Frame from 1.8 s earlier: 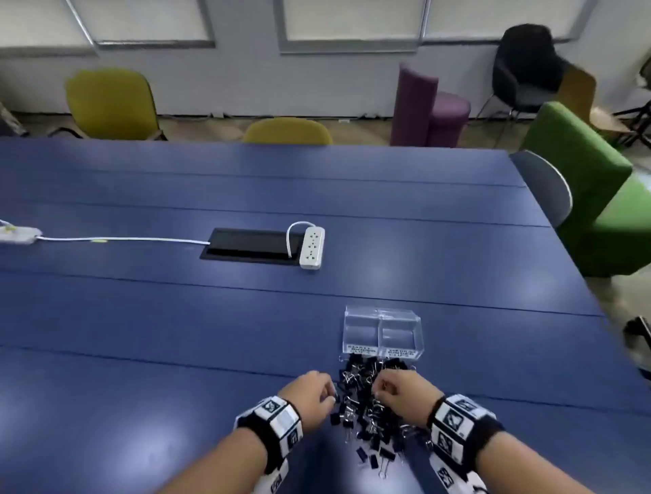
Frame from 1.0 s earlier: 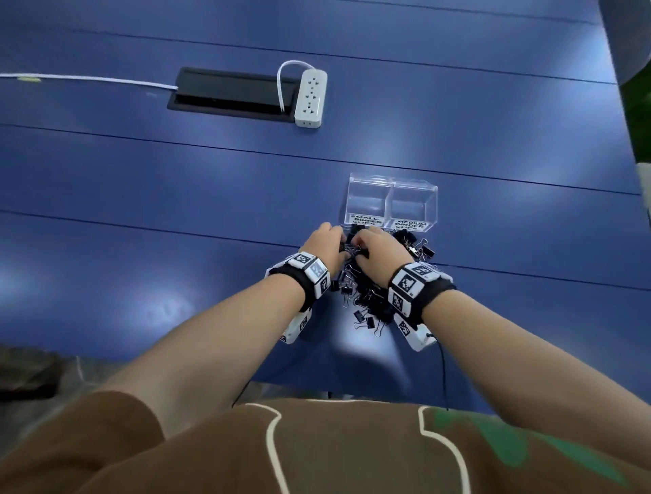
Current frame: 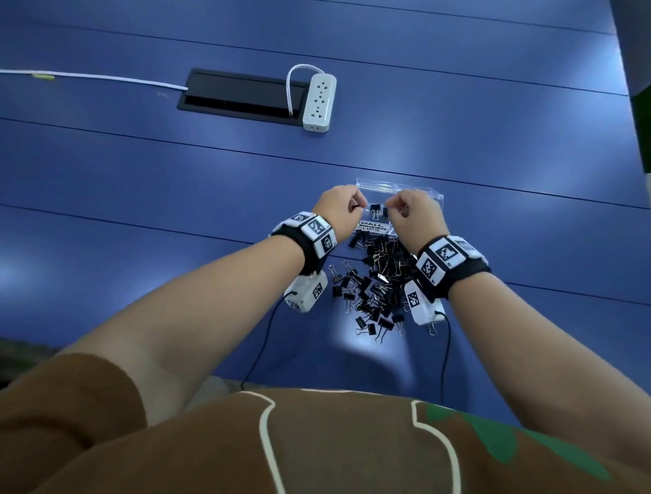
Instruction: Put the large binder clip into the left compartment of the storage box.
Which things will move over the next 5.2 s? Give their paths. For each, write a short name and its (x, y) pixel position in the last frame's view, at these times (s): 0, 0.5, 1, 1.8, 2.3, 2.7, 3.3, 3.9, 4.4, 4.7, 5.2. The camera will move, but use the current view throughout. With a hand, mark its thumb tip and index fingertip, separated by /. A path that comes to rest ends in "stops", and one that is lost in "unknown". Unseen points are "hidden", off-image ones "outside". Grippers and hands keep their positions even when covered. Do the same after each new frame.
left hand: (357, 206)/(363, 206) (353, 243)/(360, 239) (350, 253)/(347, 250) (349, 251)/(350, 250) (346, 256)/(352, 255) (360, 229)/(370, 226) (363, 223)/(368, 216) (339, 282)/(341, 267) (338, 279)/(337, 268) (329, 274)/(331, 271) (327, 275)/(327, 275)
right hand: (395, 207)/(387, 207) (385, 246)/(384, 240) (383, 249)/(380, 249) (393, 216)/(385, 216) (391, 251)/(381, 245) (398, 206)/(391, 199) (368, 251)/(376, 259) (380, 249)/(378, 232) (360, 274)/(356, 275) (351, 279)/(352, 267) (363, 247)/(360, 246)

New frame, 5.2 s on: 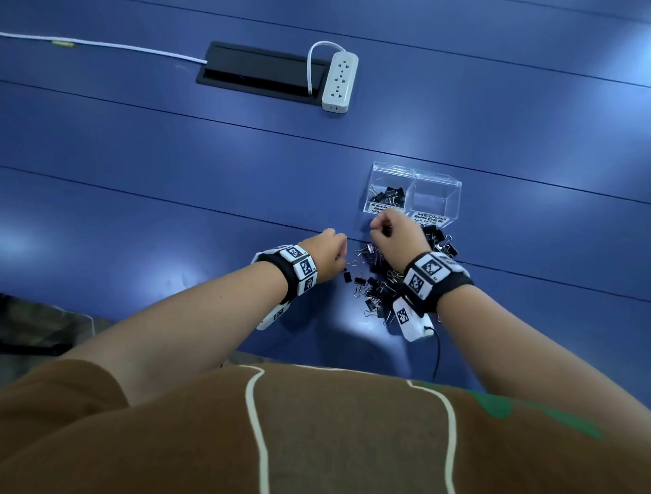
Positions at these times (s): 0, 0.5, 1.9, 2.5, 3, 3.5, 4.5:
left hand: (340, 256)/(339, 256) (350, 265)/(344, 258) (352, 276)/(353, 264) (354, 270)/(362, 263) (358, 281)/(357, 271) (376, 260)/(372, 247) (397, 177)/(390, 181)
right hand: (378, 230)/(374, 229) (398, 183)/(397, 177) (387, 265)/(381, 259) (382, 286)/(367, 275) (388, 263)/(394, 260) (396, 187)/(398, 181) (408, 225)/(401, 221)

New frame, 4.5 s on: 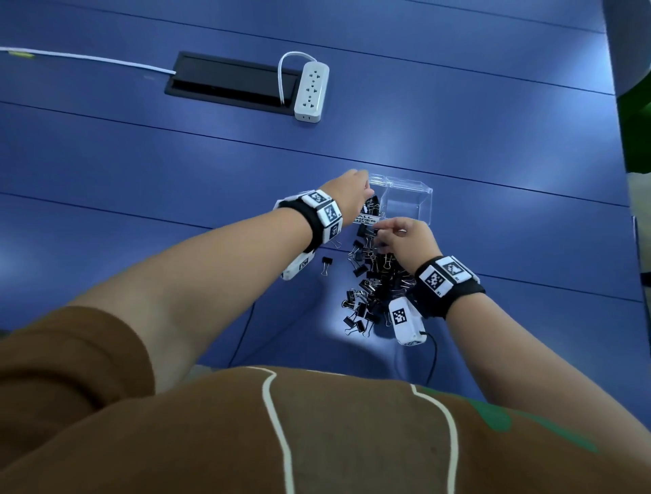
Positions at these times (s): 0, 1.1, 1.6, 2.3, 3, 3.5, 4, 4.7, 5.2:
black binder clip: hidden hidden hidden hidden (358, 242) (370, 210) hidden hidden hidden
left hand: (369, 186)/(362, 190) (320, 268)/(331, 261) (346, 241)/(356, 234) (346, 249)/(339, 243) (325, 251)/(332, 246) (330, 247)/(332, 244) (350, 209)/(348, 211) (369, 265)/(366, 258) (356, 270)/(359, 263)
right hand: (382, 233)/(376, 229) (362, 252)/(364, 243) (385, 248)/(392, 238) (371, 261)/(369, 253) (362, 244)/(360, 241) (368, 213)/(363, 206) (355, 261)/(354, 257) (398, 243)/(392, 241) (377, 240)/(375, 241)

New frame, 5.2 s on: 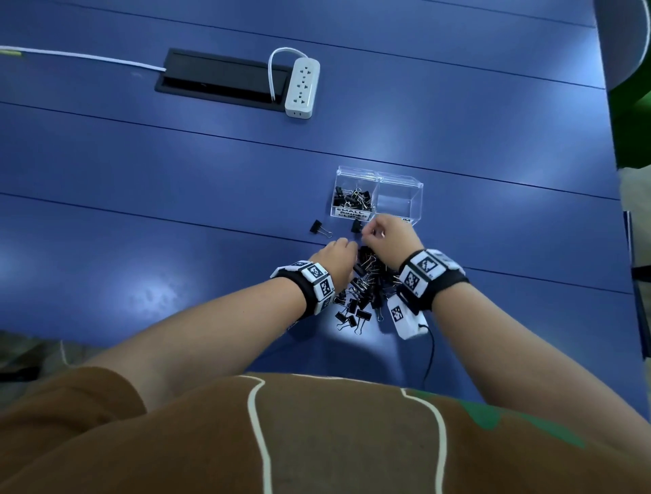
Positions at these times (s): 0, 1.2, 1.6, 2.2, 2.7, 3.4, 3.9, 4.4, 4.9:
left hand: (348, 265)/(351, 258) (360, 269)/(358, 256) (353, 255)/(358, 242) (349, 244)/(352, 241) (357, 248)/(356, 236) (352, 199)/(359, 192) (344, 251)/(350, 244) (342, 267)/(348, 256) (342, 290)/(342, 279)
right hand: (368, 234)/(366, 236) (382, 251)/(376, 239) (386, 256)/(381, 251) (393, 252)/(387, 243) (380, 268)/(383, 266) (379, 246)/(384, 247) (364, 191)/(366, 182) (377, 281)/(366, 282) (364, 293)/(365, 287)

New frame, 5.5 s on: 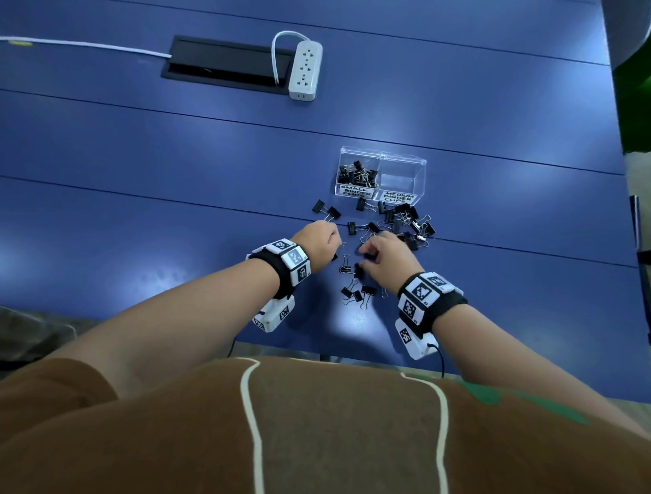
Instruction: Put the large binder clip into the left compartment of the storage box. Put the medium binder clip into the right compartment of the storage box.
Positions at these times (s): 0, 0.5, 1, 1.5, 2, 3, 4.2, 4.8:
left hand: (332, 235)/(335, 246) (342, 265)/(340, 258) (355, 264)/(344, 251) (346, 227)/(339, 217) (357, 172)/(351, 161) (347, 235)/(346, 218) (377, 260)/(379, 249) (362, 257)/(362, 246)
right hand: (364, 259)/(363, 252) (373, 257)/(372, 251) (360, 296)/(360, 287) (356, 276)/(342, 265) (351, 267)/(350, 265) (408, 246)/(409, 241) (426, 258)/(424, 248) (425, 252)/(416, 252)

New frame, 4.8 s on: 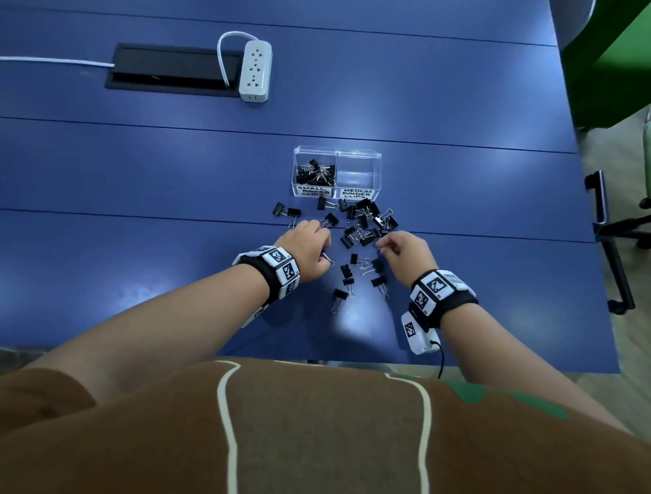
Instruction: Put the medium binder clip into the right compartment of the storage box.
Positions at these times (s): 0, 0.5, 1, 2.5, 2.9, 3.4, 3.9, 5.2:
black binder clip: hidden hidden hidden (355, 204) (312, 162) hidden hidden hidden
left hand: (324, 257)/(324, 246) (357, 261)/(354, 252) (337, 228)/(337, 225) (322, 238)/(330, 233) (312, 247)/(322, 237) (298, 193)/(318, 184) (331, 184)/(332, 171) (334, 239)/(341, 235)
right hand: (387, 247)/(378, 247) (386, 267)/(378, 263) (379, 240)/(371, 237) (362, 202)/(362, 213) (323, 159)/(317, 158) (390, 228)/(387, 232) (387, 257)/(383, 248) (378, 221)/(376, 216)

